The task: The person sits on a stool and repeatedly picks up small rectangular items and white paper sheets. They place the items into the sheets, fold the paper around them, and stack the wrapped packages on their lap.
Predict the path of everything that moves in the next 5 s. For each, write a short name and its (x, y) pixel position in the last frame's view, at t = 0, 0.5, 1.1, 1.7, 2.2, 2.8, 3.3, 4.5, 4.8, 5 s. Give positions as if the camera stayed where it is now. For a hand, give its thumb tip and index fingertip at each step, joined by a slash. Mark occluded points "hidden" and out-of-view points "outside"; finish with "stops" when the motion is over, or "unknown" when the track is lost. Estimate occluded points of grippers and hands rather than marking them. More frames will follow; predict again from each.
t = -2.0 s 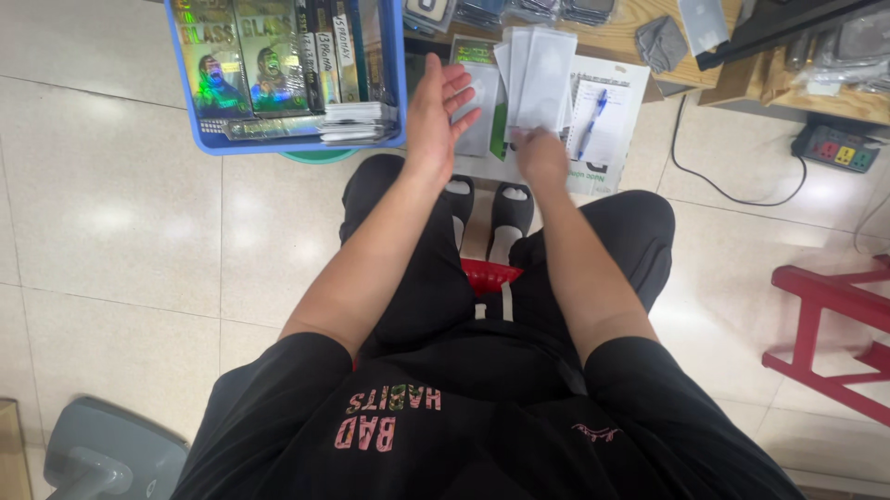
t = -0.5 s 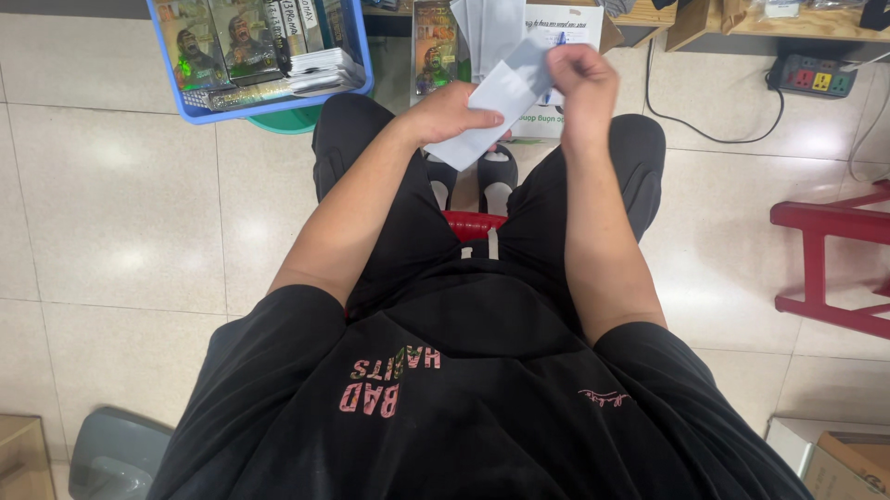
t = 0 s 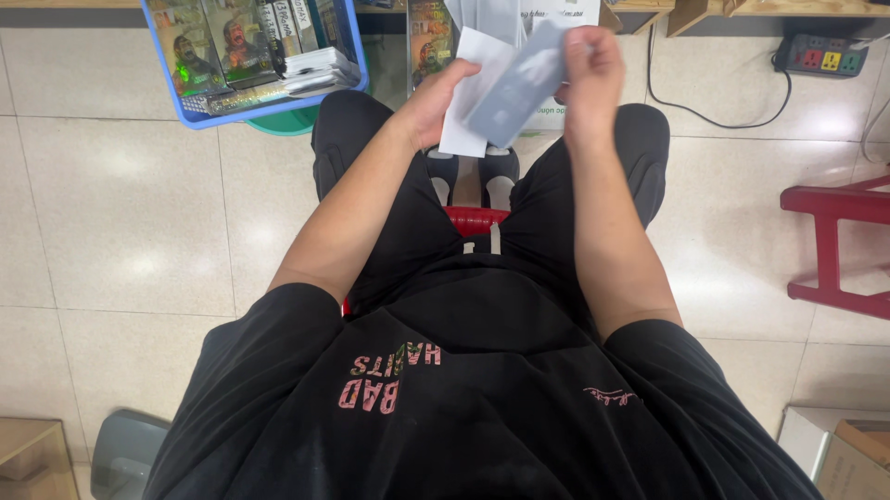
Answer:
white paper sleeve: (473, 92) (471, 85) (465, 152) (455, 149) (460, 152) (478, 120) (469, 155) (387, 59) (396, 61) (385, 54)
translucent printed plastic sleeve: (520, 86) (498, 94) (499, 92) (497, 97) (510, 91) (491, 68) (474, 54) hidden hidden hidden
black screen protector: hidden hidden hidden hidden (573, 38) (534, 66) (491, 89) (408, 35) (418, 36) (410, 35)
left hand: (481, 75)/(496, 84) (505, 107)/(494, 64) (506, 117)/(513, 97) (489, 127)/(514, 104) (488, 128)/(514, 111) (491, 110)/(510, 98) (482, 61)/(518, 102) (366, 29)/(435, 13) (374, 27)/(447, 21) (373, 25)/(437, 12)
right hand: (578, 34)/(578, 42) (547, 34)/(526, 47) (525, 55)/(542, 33) (524, 77)/(531, 56) (598, 19)/(600, 27) (577, 21)/(580, 25) (512, 52)/outside (419, 135)/(441, 60) (416, 144)/(414, 72) (401, 148)/(407, 70)

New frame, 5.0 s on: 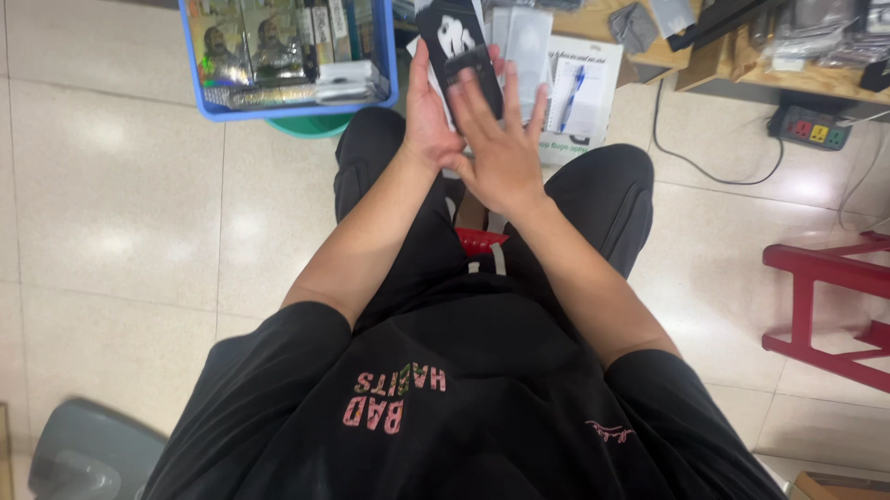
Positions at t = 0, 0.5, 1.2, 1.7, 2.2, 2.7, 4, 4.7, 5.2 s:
white paper sleeve: (432, 76) (442, 52) (480, 155) (474, 146) (497, 104) (491, 101) (514, 109) stops
translucent printed plastic sleeve: hidden hidden hidden hidden (520, 118) (515, 122) (525, 142) (525, 136) (529, 143)
black screen protector: (460, 62) (479, 51) (485, 100) (477, 96) (554, 129) (546, 144) (610, 101) (600, 101) (596, 102)
left hand: (426, 48)/(490, 45) (453, 55)/(506, 56) (457, 59)/(497, 70) (458, 58)/(490, 83) (527, 110)/(534, 102) (522, 109)/(522, 101) (534, 136)/(531, 110) (534, 132)/(530, 102) (538, 133)/(533, 111)
right hand: (437, 170)/(452, 95) (447, 139)/(453, 59) (485, 122)/(511, 51) (492, 182)/(502, 130) (570, 112)/(581, 103) (558, 129)/(571, 100) (671, 90)/(676, 86) (660, 90)/(662, 91) (648, 91)/(653, 95)

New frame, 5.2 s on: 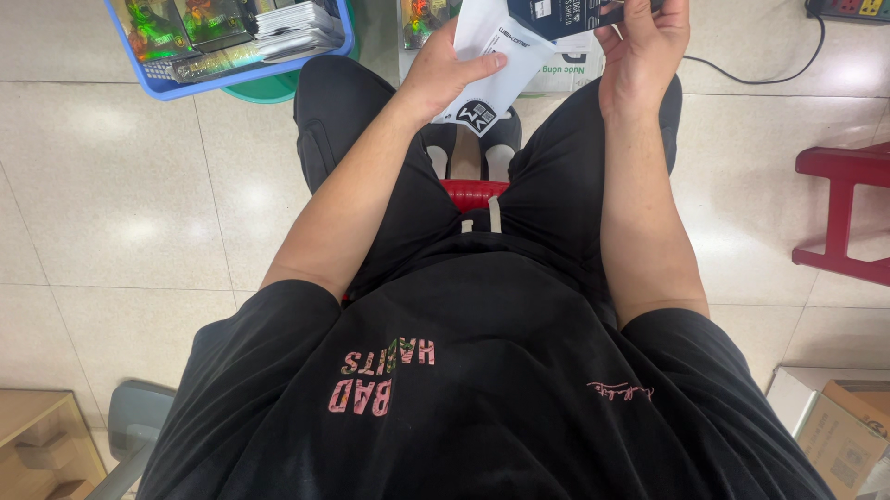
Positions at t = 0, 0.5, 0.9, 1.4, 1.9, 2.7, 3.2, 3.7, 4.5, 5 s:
white paper sleeve: (477, 35) (482, 36) (473, 38) (469, 34) (475, 35) (481, 35) (463, 25) (496, 55) (489, 57) (484, 65)
translucent printed plastic sleeve: (501, 76) (502, 82) (503, 79) (495, 84) (488, 89) (472, 103) (534, 38) (580, 0) (570, 7) (563, 14)
black screen protector: (573, 12) (596, 11) (572, 17) (560, 27) (550, 37) hidden hidden hidden hidden hidden
left hand: (508, 63)/(501, 36) (508, 72)/(502, 35) (508, 59)/(500, 28) (505, 47)/(499, 24) (508, 55)/(503, 26) (502, 57)/(500, 36) (481, 15)/(485, 7) (513, 59)/(508, 47) (510, 49)/(511, 35) (507, 44)/(511, 37)
right hand: outside outside outside outside outside/(610, 1) (500, 99)/(495, 69) (584, 13)/(588, 15) outside outside outside

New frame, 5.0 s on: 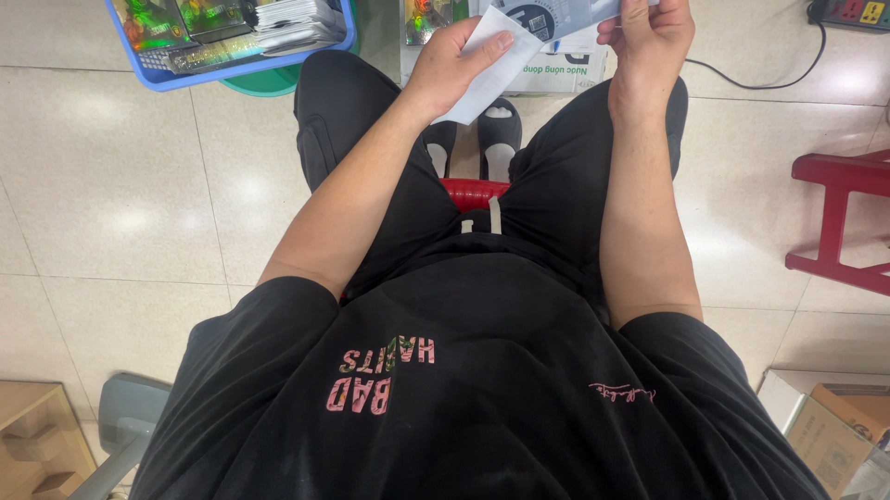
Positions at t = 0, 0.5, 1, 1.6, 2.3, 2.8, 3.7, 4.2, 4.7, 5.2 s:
white paper sleeve: (487, 65) (485, 62) (484, 83) (483, 63) outside hidden hidden hidden hidden hidden
translucent printed plastic sleeve: (567, 17) (565, 17) (535, 36) hidden hidden hidden hidden hidden hidden hidden
stack of white sleeves: hidden hidden hidden hidden outside outside outside outside (468, 118) (468, 262)
left hand: (511, 45)/(515, 38) (502, 36)/(511, 45) (513, 53)/(510, 70) (489, 16)/(495, 22) (470, 4)/(472, 15) (488, 20)/(491, 33) (499, 28)/(502, 42) (485, 6)/(470, 18) (513, 90)/(498, 89) (496, 193)/(522, 174)
right hand: outside outside (553, 32)/(552, 37) (487, 83)/(521, 24) outside (474, 7)/outside (468, 9)/outside (492, 4)/outside (443, 198)/(512, 83) (516, 189)/(433, 162)

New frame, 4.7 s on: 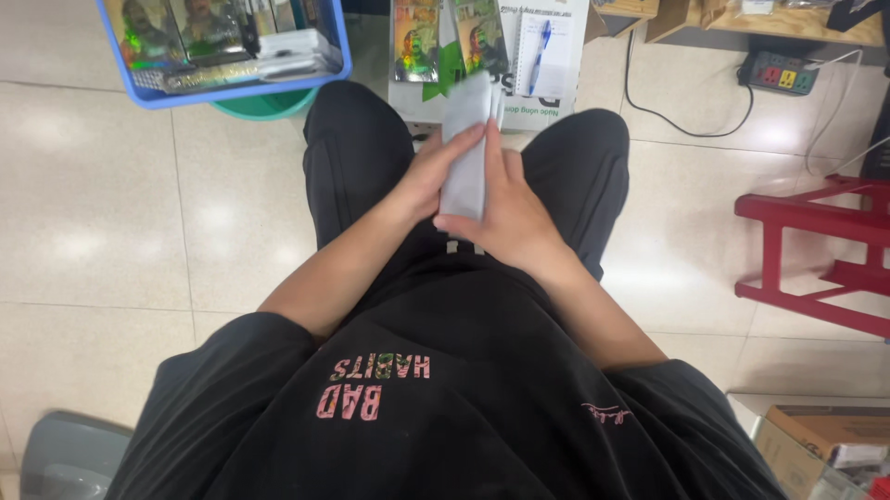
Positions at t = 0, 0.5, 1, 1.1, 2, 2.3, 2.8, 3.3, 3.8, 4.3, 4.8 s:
stack of white sleeves: (469, 150) (470, 277) (463, 270) (463, 266) (437, 204) (443, 198) (446, 190) (446, 186) stops
left hand: (502, 129)/(485, 129) (484, 220)/(506, 205) (476, 238)/(497, 210) (486, 251)/(499, 208) (460, 184)/(459, 168) (455, 180)/(455, 166) stops
right hand: (436, 223)/(500, 124) (513, 212)/(431, 189) (481, 190)/(440, 177) (479, 189)/(446, 167) (459, 215)/(474, 158) (479, 201)/(479, 167) (472, 198)/(473, 187) (464, 200)/(468, 188) (459, 204)/(465, 186) stops

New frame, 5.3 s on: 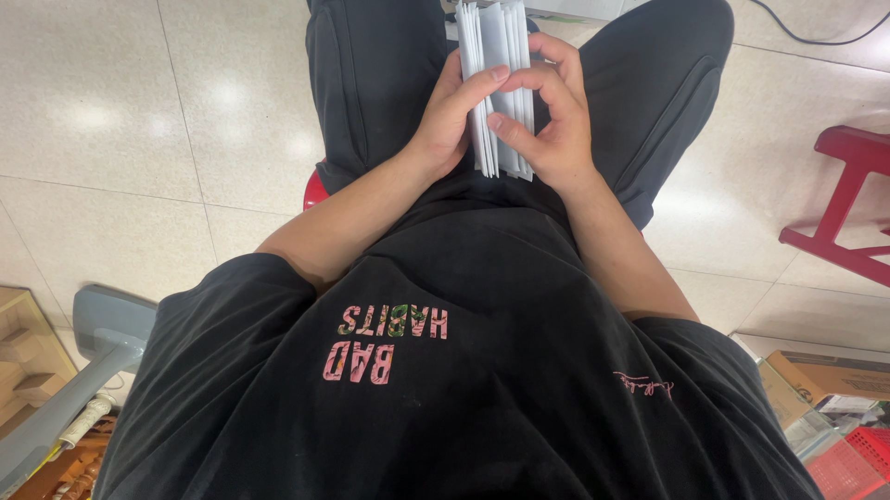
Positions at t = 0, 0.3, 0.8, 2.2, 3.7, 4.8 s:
stack of white sleeves: (495, 90) (496, 91) (494, 91) (498, 89) (512, 104) (516, 145)
left hand: (505, 77)/(501, 59) (505, 78)/(502, 59) (505, 77)/(503, 60) (505, 79)/(499, 56) (514, 103)/(517, 65) (519, 95)/(502, 9)
right hand: (494, 120)/(505, 95) (512, 115)/(512, 91) (502, 120)/(510, 93) (518, 118)/(515, 92) (550, 93)/(575, 26) (525, 134)/(533, 113)

